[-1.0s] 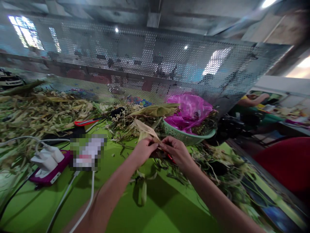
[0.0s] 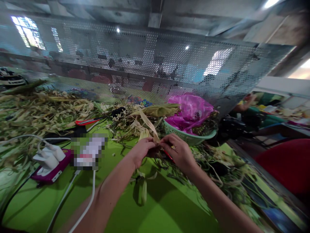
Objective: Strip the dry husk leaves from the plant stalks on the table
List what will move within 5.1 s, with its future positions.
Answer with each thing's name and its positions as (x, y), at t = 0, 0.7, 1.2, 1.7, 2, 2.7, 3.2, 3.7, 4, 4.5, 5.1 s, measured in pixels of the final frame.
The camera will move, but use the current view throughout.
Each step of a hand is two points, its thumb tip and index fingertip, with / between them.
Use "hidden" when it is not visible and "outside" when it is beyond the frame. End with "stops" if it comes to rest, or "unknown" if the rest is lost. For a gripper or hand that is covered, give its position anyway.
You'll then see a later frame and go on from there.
dry tan husk strip: (151, 127) (154, 129) (154, 128) (161, 128) (156, 128) (155, 128) (159, 128) (154, 128) (157, 128) (155, 127) (159, 127)
left hand: (160, 145)/(160, 144) (161, 142)/(157, 145) (160, 144)/(157, 144) (162, 143)/(158, 146) (157, 144)/(154, 145) (158, 143)/(155, 143) stops

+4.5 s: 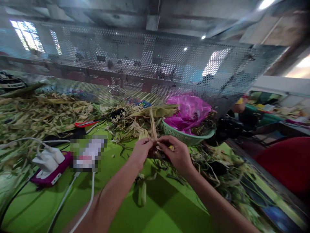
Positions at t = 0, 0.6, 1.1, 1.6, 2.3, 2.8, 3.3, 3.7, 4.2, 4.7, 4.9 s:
dry tan husk strip: (154, 128) (157, 127) (153, 129) (156, 129) (164, 129) (167, 130) (167, 131) (160, 130) (155, 129) (163, 129) (167, 133)
right hand: (161, 143)/(158, 142) (161, 143)/(160, 144) (161, 144)/(158, 143) (161, 145)/(158, 145) (162, 141)/(162, 143) (161, 141)/(162, 143) (159, 142)/(160, 143) (159, 143)/(160, 144) (160, 144)/(158, 144) (162, 140)/(164, 140) (162, 141)/(163, 141)

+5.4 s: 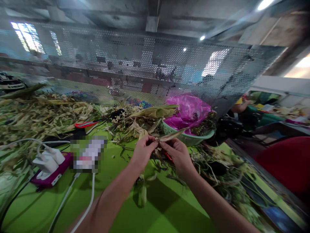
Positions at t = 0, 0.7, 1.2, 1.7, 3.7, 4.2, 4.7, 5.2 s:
dry tan husk strip: (170, 137) (155, 127) (161, 133) (149, 133) (151, 128) (154, 128) (161, 131) (161, 131)
red and yellow scissors: (168, 155) (168, 155) (168, 155) (168, 155) (203, 160) (183, 172) (170, 166) (172, 166)
left hand: (160, 141)/(157, 142) (149, 134)/(145, 135) (153, 139)/(150, 140) (143, 137)/(142, 137) (145, 134)/(143, 135) (149, 135)/(146, 136) (156, 137)/(151, 139) (155, 137)/(151, 139)
right hand: (161, 141)/(160, 141) (184, 145)/(182, 144) (182, 162)/(173, 153) (184, 183)/(181, 184) (210, 164)/(198, 147) (175, 166)/(172, 153) (161, 159)/(162, 153) (161, 157)/(162, 156)

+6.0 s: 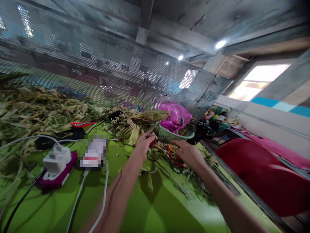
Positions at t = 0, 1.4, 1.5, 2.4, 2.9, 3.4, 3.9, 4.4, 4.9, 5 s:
short stalk with pale green husk: (149, 178) (149, 178) (149, 178) (149, 178) (149, 178) (149, 178) (150, 175) (157, 148) stops
left hand: (158, 136)/(154, 138) (151, 141)/(153, 142) (155, 145)/(156, 145) (150, 135)/(149, 136) (157, 139)/(156, 139) (155, 150)/(158, 148) (148, 171)/(150, 170) (154, 152)/(154, 147) (168, 150)/(160, 144) (166, 149)/(160, 145)
right hand: (173, 147)/(169, 142) (136, 150)/(131, 152) (116, 157)/(107, 164) (151, 133)/(148, 127) (160, 139)/(158, 138) (171, 139)/(171, 139) (171, 139)/(171, 139) (168, 145)/(167, 146) (165, 144)/(164, 146) (163, 144)/(163, 146)

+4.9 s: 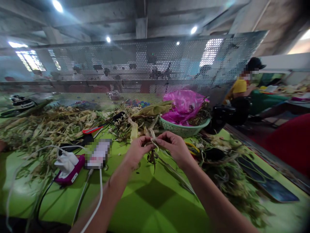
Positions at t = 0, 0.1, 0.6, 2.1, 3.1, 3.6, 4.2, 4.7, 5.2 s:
short stalk with pale green husk: (152, 144) (151, 143) (150, 145) (145, 142) (146, 142) (140, 140) (137, 141) (126, 139) (130, 140)
left hand: (159, 146)/(155, 140) (157, 145)/(154, 142) (154, 145)/(152, 144) (149, 142)/(147, 143) (152, 145)/(151, 146) (139, 135)/(136, 135) (135, 135)/(133, 137) (126, 131)/(122, 135) (129, 133)/(125, 136)
right hand: (156, 139)/(158, 141) (155, 140)/(157, 142) (154, 144)/(155, 146) (153, 143)/(152, 145) (152, 142)/(153, 143) (146, 144)/(146, 139) (137, 152)/(140, 156) (132, 178)/(126, 169) (160, 177)/(152, 179)

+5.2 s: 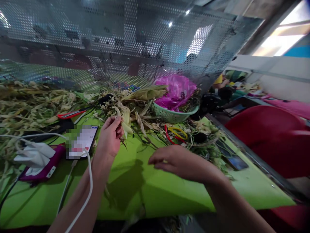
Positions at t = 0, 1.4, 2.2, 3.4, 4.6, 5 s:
short stalk with pale green husk: (124, 126) (131, 128) (135, 133) (136, 131) (138, 131) (138, 133)
thin dark bent stem: hidden (183, 100) (156, 136) (159, 138) stops
thin green fiber strand: hidden hidden hidden (200, 124) (238, 83) (169, 117)
left hand: (123, 118)/(118, 121) (132, 123)/(129, 124) (137, 128)/(134, 127) (140, 127)/(136, 128) (141, 128)/(137, 129) (142, 128)/(140, 131)
right hand: (157, 163)/(149, 166) (196, 92)/(187, 78) (155, 128)/(153, 124) (205, 122)/(203, 121) (253, 63)/(259, 62) (172, 113)/(174, 114)

